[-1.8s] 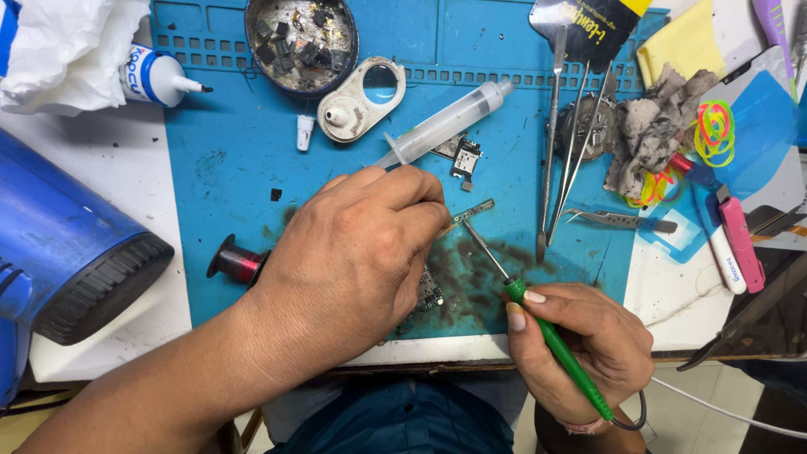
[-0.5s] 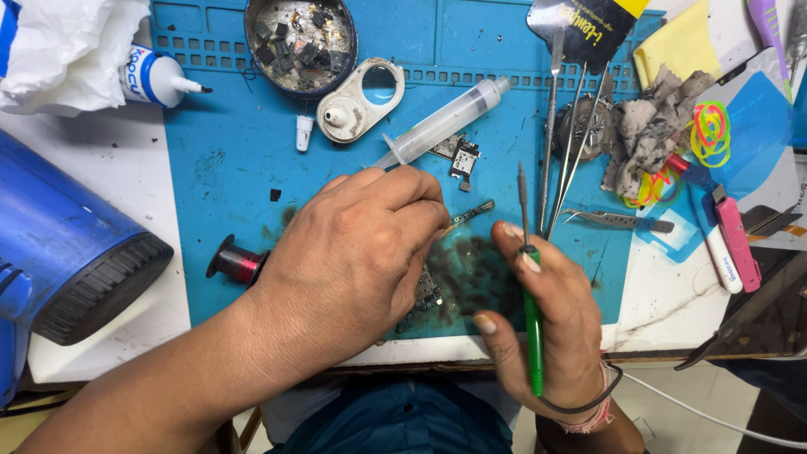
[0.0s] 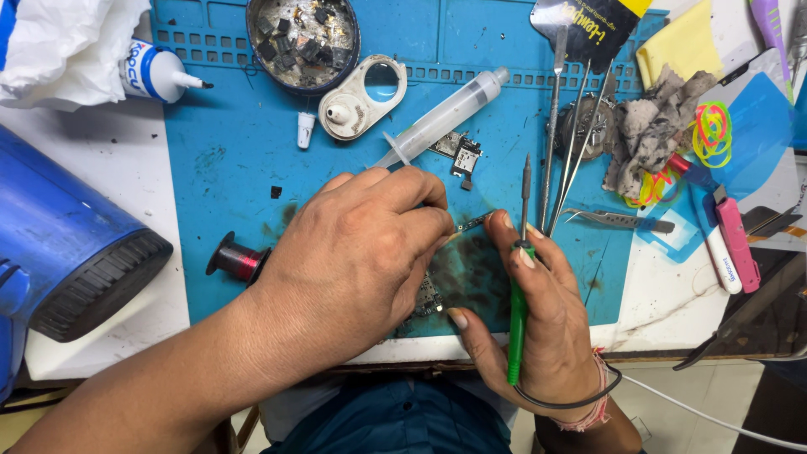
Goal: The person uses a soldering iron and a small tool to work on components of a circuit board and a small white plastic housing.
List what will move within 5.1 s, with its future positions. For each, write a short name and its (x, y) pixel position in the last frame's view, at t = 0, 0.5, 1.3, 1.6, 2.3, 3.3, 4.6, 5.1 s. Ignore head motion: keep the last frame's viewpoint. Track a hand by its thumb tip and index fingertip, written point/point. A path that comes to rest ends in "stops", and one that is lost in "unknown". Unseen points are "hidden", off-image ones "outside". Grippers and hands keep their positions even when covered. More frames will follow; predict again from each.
left hand: (438, 248)/(445, 231) (437, 249)/(441, 232) (441, 243)/(445, 222) (440, 238)/(441, 221) (445, 261)/(449, 244) (447, 255)/(454, 232) (446, 251)/(450, 231) (456, 286)/(466, 253)

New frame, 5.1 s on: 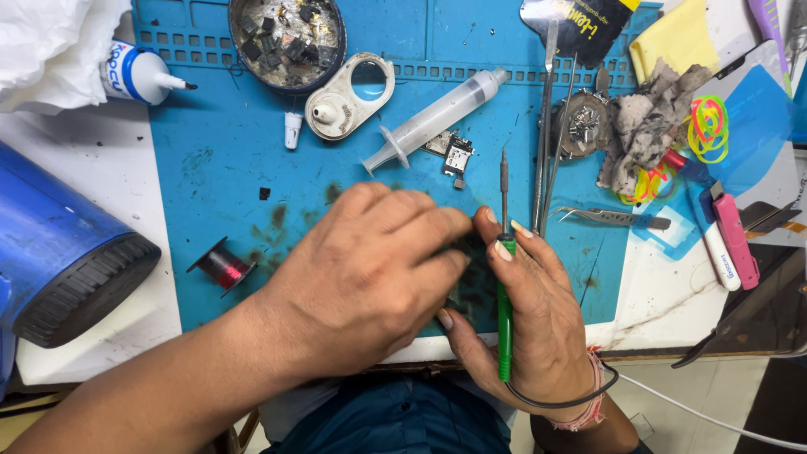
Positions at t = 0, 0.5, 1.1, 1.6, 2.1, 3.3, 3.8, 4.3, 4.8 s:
clear plastic syringe: (436, 119) (436, 119) (436, 119) (436, 119) (436, 119) (462, 133) (459, 121) stops
green phone circuit board: (421, 298) (418, 294) (416, 295) (415, 295) hidden hidden (394, 257) (404, 280) (413, 302)
left hand: (448, 286)/(458, 253) (434, 238)/(429, 218) (444, 288)/(450, 263) (427, 244)/(429, 220) (444, 279)/(447, 246) (454, 254)/(441, 239) (432, 235)/(445, 187) (448, 256)/(455, 223) (439, 232)/(438, 213)

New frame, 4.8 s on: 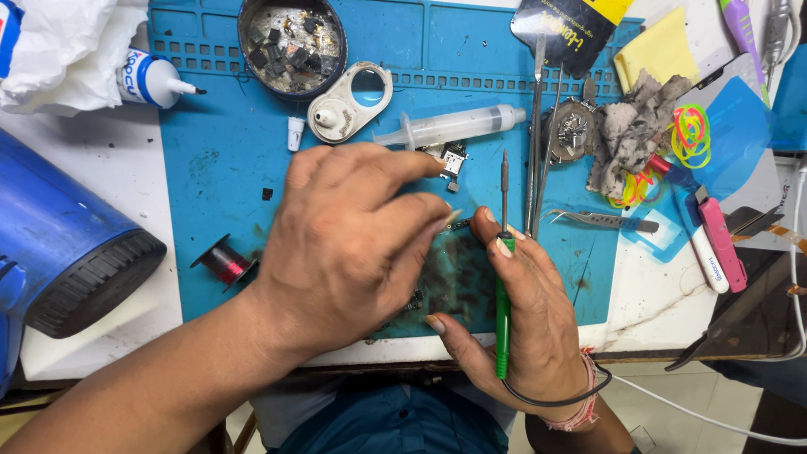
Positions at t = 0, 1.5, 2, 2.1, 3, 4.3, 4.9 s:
green soldering iron: (503, 275) (504, 275) (503, 275) (500, 276) (501, 274) (495, 280) (487, 288)
green phone circuit board: (412, 299) hidden hidden hidden hidden (397, 284) (393, 292)
blue heat gun: (66, 241) (66, 241) (66, 241) (66, 241) (66, 241) (16, 227) outside
left hand: (436, 230)/(435, 212) (448, 249)/(449, 233) (448, 254)/(443, 236) (449, 261)/(448, 240) (451, 260)/(450, 239) (311, 276)/(291, 206) (204, 227)/(199, 175)
right hand: (435, 316)/(499, 241) (434, 317)/(496, 242) (433, 317)/(496, 242) (434, 316)/(492, 241) (433, 316)/(492, 240) (434, 317)/(483, 255) (428, 324)/(472, 264)

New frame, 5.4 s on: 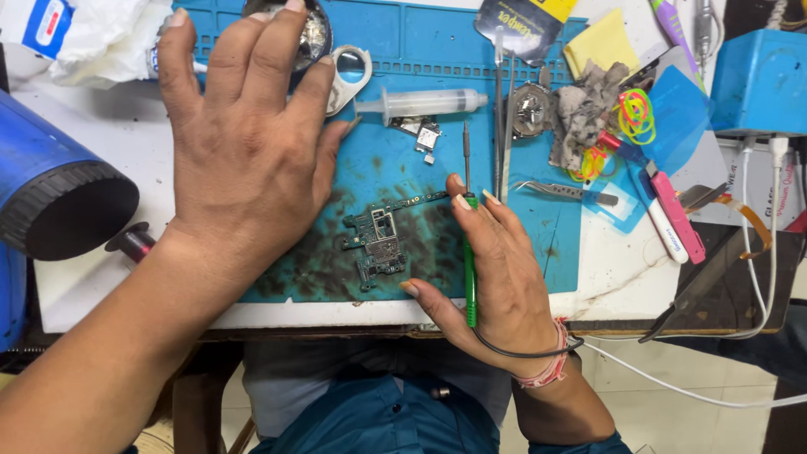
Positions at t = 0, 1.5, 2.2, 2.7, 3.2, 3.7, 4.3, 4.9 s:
green soldering iron: (469, 230) (482, 227) (502, 236) (500, 229) (501, 232) (500, 232) (519, 254) (518, 292)
white plastic magnifier loupe: (340, 79) (319, 124) (423, 210) (428, 203) (428, 203) (429, 203) (410, 186) (436, 211)
green phone circuit board: (380, 242) (377, 237) hidden hidden hidden hidden (391, 228) hidden
left hand: (324, 143)/(311, 90) (317, 152)/(307, 104) (420, 230)/(417, 184) (425, 218)/(423, 178) (427, 218)/(424, 178) (426, 218)/(424, 178) (413, 199)/(399, 155) (436, 229)/(429, 184)
right hand: (411, 285)/(459, 199) (416, 280)/(474, 191) (436, 281)/(490, 203) (432, 284)/(488, 198) (431, 288)/(488, 199) (431, 287)/(487, 199) (505, 288)/(518, 226) (499, 282)/(517, 268)

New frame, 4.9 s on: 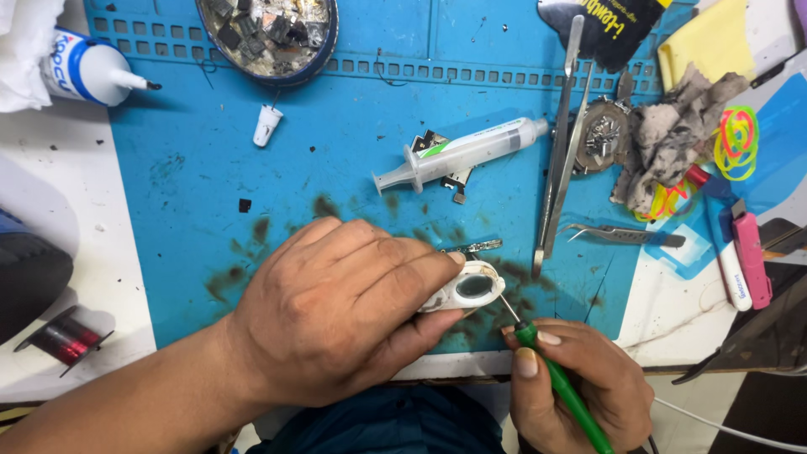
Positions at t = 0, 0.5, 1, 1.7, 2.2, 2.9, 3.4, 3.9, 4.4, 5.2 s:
green soldering iron: (547, 362) (534, 361) stops
right hand: (524, 342)/(549, 333) (504, 340)/(533, 333) (504, 337)/(527, 334) (504, 336)/(527, 335) (503, 336)/(526, 335) stops

